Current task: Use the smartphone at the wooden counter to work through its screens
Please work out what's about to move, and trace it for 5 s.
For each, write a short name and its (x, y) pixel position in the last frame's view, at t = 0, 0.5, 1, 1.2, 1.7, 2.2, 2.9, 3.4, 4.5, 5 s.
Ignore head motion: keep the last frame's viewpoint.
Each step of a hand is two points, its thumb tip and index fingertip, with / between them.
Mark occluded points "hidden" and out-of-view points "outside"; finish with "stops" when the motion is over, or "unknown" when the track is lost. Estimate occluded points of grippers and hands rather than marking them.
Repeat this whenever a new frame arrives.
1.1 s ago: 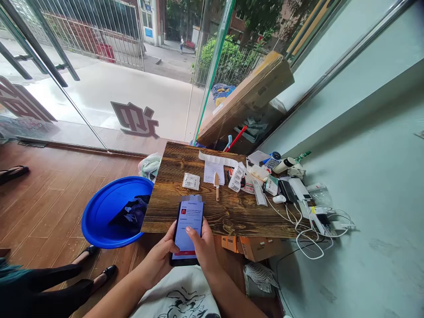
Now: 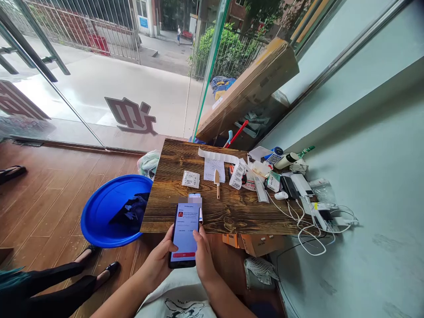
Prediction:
black smartphone: (185, 235) (195, 227) (203, 220) (203, 221) (199, 221) (198, 220) (198, 221) (198, 221) (200, 219) (209, 211)
left hand: (178, 247)/(180, 221) (195, 227)/(187, 216) (205, 213)/(196, 214) (203, 214)/(197, 214) (190, 217)/(197, 214) (189, 216)/(196, 213) (189, 216)/(196, 214) (189, 216)/(195, 213) (191, 215)/(198, 212) (206, 214)/(197, 203)
right hand: (195, 227)/(190, 220) (207, 222)/(195, 218) (216, 215)/(202, 217) (211, 216)/(202, 217) (209, 216)/(202, 216) unknown

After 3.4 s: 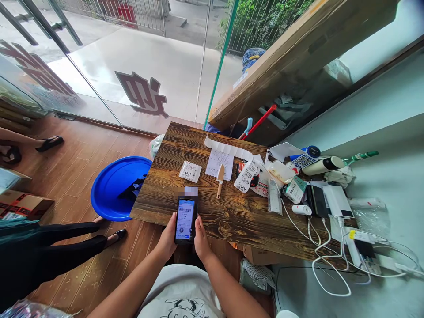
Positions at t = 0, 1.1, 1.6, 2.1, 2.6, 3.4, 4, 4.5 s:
black smartphone: (185, 221) (187, 220) (188, 220) (180, 237) (174, 251) (169, 258) stops
left hand: (176, 213)/(185, 211) (177, 213)/(187, 210) (176, 228)/(181, 205) (163, 253)/(174, 212) (155, 267)/(169, 221) (150, 271)/(166, 225) stops
right hand: (199, 219)/(196, 215) (200, 218)/(196, 213) (198, 233)/(190, 207) (186, 269)/(183, 224) (177, 295)/(176, 236) (168, 309)/(171, 244) (167, 309)/(171, 241) (169, 307)/(173, 240)

